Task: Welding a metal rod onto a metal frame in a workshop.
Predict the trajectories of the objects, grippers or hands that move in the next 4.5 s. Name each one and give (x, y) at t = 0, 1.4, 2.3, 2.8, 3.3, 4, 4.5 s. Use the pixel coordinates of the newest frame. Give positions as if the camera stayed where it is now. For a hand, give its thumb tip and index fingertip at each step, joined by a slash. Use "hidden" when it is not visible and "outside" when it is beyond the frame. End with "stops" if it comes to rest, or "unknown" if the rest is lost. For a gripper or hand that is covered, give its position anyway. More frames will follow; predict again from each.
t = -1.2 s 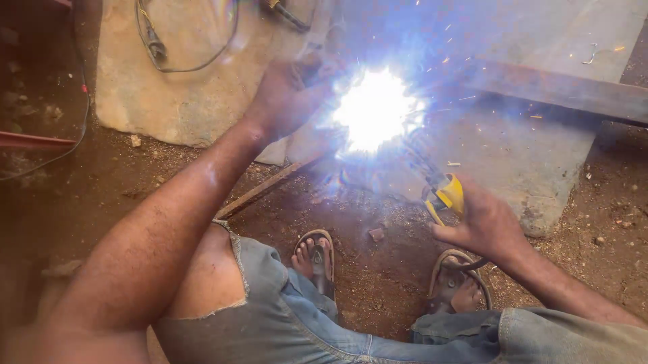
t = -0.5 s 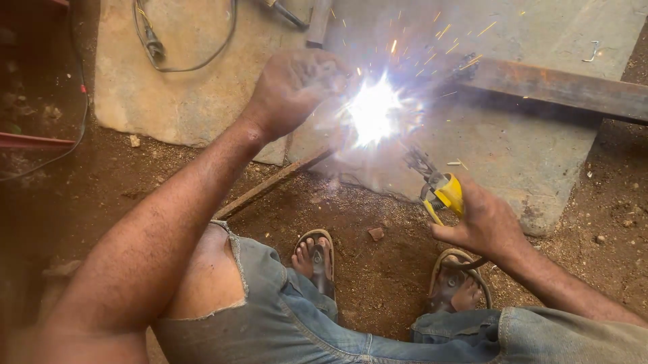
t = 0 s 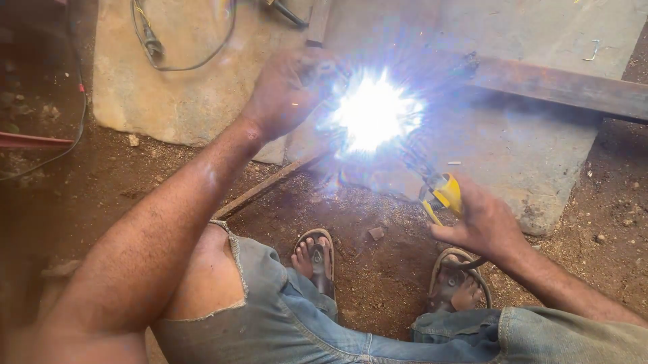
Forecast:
yellow electrode holder with welding electrode: (441, 188) (481, 179) (496, 188) (564, 253) outside outside outside
short metal rod with hammer-like head: (337, 89) (347, 98) (240, 117) (213, 96) (386, 271) outside (585, 342)
left hand: (340, 81)/(346, 78) (343, 89)/(345, 79) (234, 138)/(223, 148) (220, 119)/(220, 131) outside outside outside
right hand: (435, 227)/(450, 179) (447, 211)/(478, 179) (468, 218)/(499, 188) unknown

